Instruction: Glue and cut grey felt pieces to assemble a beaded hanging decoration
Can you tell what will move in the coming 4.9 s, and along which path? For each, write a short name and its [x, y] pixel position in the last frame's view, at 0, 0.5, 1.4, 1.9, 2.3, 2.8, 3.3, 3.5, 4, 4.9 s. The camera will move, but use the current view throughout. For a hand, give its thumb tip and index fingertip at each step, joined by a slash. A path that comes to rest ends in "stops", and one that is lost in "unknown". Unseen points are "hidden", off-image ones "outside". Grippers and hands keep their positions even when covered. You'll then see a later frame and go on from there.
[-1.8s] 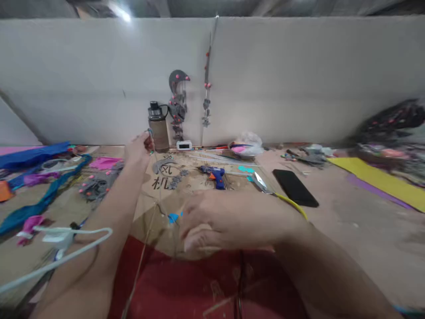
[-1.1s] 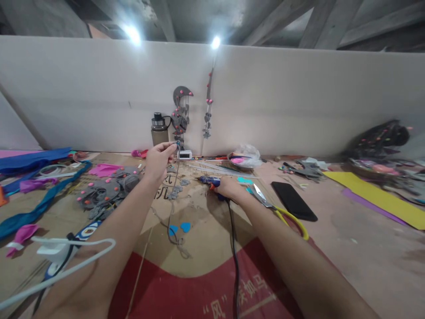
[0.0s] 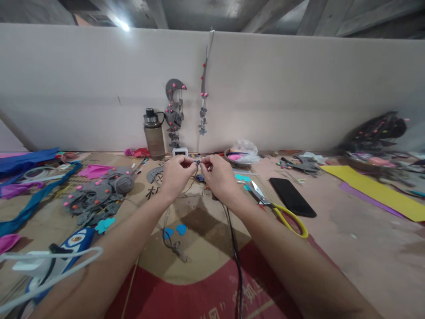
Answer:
blue hot glue gun: [205, 180] [205, 180] [205, 180] [205, 180] [205, 180] [205, 180] [205, 180] [205, 180] [208, 179] [201, 152]
grey string with small blue and grey felt piece: [199, 164] [200, 165] [200, 166] [200, 166] [200, 166] [199, 168] [179, 154] [180, 151] [174, 151] [174, 153]
left hand: [196, 164]/[196, 165] [198, 166]/[198, 168] [198, 167]/[198, 168] [199, 167]/[197, 169] [199, 167]/[197, 170] [198, 168]/[191, 173] [179, 153]/[176, 155] [179, 150]/[178, 150] [174, 150]/[173, 150] [174, 152]/[173, 152]
right hand: [203, 164]/[201, 164] [204, 165]/[203, 167] [204, 165]/[203, 168] [205, 166]/[204, 169] [205, 166]/[204, 170] [204, 168]/[204, 172] [209, 164]/[207, 169] [208, 165]/[208, 162] [213, 186]/[216, 187] [202, 169]/[197, 162]

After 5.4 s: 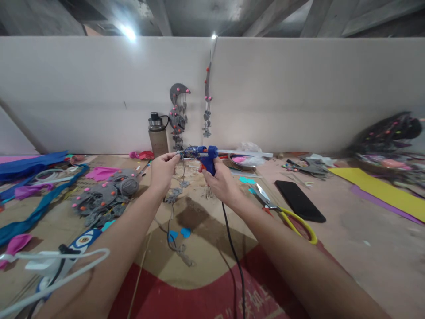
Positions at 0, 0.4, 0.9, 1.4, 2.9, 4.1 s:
blue hot glue gun: [205, 155] [205, 155] [205, 156] [205, 157] hidden [209, 181]
grey string with small blue and grey felt piece: [181, 155] [181, 155] [180, 155] [180, 155] [194, 159] [202, 167]
left hand: [181, 155]/[180, 156] [180, 154]/[179, 155] [179, 154]/[178, 155] [179, 154]/[178, 155] [192, 159]/[191, 159] [201, 168]/[200, 169]
right hand: [206, 171]/[202, 163] [206, 171]/[202, 162] [205, 171]/[201, 163] [205, 172]/[201, 166] [197, 170]/[203, 158] [207, 166]/[208, 165]

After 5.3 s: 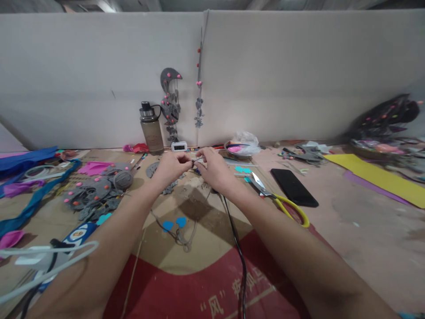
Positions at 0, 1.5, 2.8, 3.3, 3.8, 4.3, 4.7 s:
blue hot glue gun: [199, 170] [199, 170] [205, 173] [201, 142] [197, 146] stops
grey string with small blue and grey felt piece: [193, 163] [197, 159] [169, 146] [169, 145] [172, 146] stops
left hand: [191, 164]/[192, 166] [199, 158]/[196, 160] [167, 143]/[167, 145] [169, 145]/[167, 146] [172, 145]/[169, 147] stops
right hand: [197, 162]/[195, 158] [198, 161]/[201, 166] [210, 183]/[211, 182] [199, 158]/[199, 146] [198, 161]/[196, 154] [197, 161]/[197, 151] [196, 161]/[196, 149]

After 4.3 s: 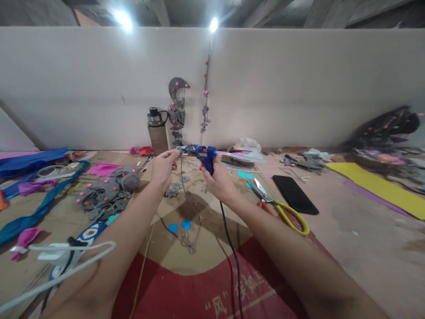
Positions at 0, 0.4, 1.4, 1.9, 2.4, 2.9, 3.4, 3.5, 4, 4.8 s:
blue hot glue gun: [205, 154] [205, 154] [207, 153] [212, 173] [212, 178] [211, 187] stops
grey string with small blue and grey felt piece: [181, 152] [180, 151] [178, 151] [184, 152] [182, 151] [187, 154] [190, 151] [191, 151] [191, 153] [192, 155]
left hand: [181, 151]/[179, 153] [181, 151]/[178, 152] [178, 150]/[176, 152] [184, 153]/[182, 154] [181, 151]/[180, 151] [185, 153]/[184, 153] [190, 154]/[188, 151] [191, 153]/[189, 151] [191, 153]/[189, 152] [192, 155]/[190, 154]
right hand: [203, 167]/[203, 157] [203, 167]/[202, 155] [203, 167]/[203, 157] [213, 178]/[215, 181] unknown

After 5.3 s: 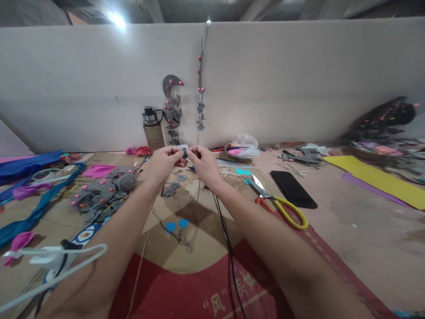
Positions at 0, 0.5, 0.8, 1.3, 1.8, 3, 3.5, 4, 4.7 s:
blue hot glue gun: [206, 184] [206, 184] [206, 184] [206, 184] [206, 184] [207, 169] [199, 148] [197, 149] [193, 153]
grey string with small blue and grey felt piece: [185, 154] [185, 154] [188, 156] [185, 156] [167, 156] [171, 149] stops
left hand: [186, 152]/[185, 153] [186, 152]/[185, 154] [189, 156]/[188, 155] [183, 157]/[185, 157] [161, 148]/[163, 148] [172, 148]/[169, 149] [168, 149]/[166, 150] [169, 148]/[167, 148] [171, 148]/[170, 149]
right hand: [189, 152]/[189, 155] [189, 152]/[189, 155] [192, 153]/[192, 157] [188, 155]/[188, 157] [189, 155]/[191, 161] [206, 175]/[207, 175] [196, 165]/[194, 156] [194, 165]/[191, 157] [193, 167]/[190, 158]

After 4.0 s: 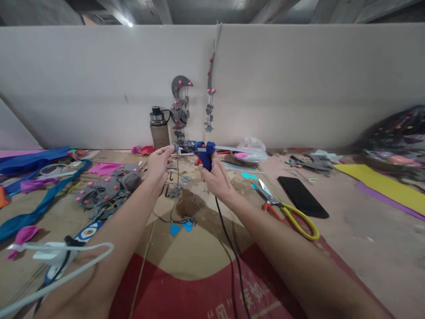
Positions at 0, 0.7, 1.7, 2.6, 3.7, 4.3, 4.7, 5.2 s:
blue hot glue gun: [205, 150] [201, 153] [201, 153] [211, 168] [204, 173] stops
grey string with small blue and grey felt piece: [176, 148] [177, 148] [177, 147] [183, 148] [199, 156] [200, 159] [202, 159] [198, 160]
left hand: [176, 147]/[174, 148] [178, 147]/[176, 149] [177, 147]/[176, 149] [182, 149]/[180, 149] [199, 155]/[197, 155] [200, 156]/[199, 157] [204, 160]/[203, 160] [194, 160]/[196, 162]
right hand: [201, 166]/[197, 157] [200, 167]/[197, 158] [199, 167]/[197, 157] [213, 176]/[216, 174] [203, 156]/[202, 161] [204, 155]/[202, 159] [205, 156]/[203, 157] [202, 159]/[200, 157]

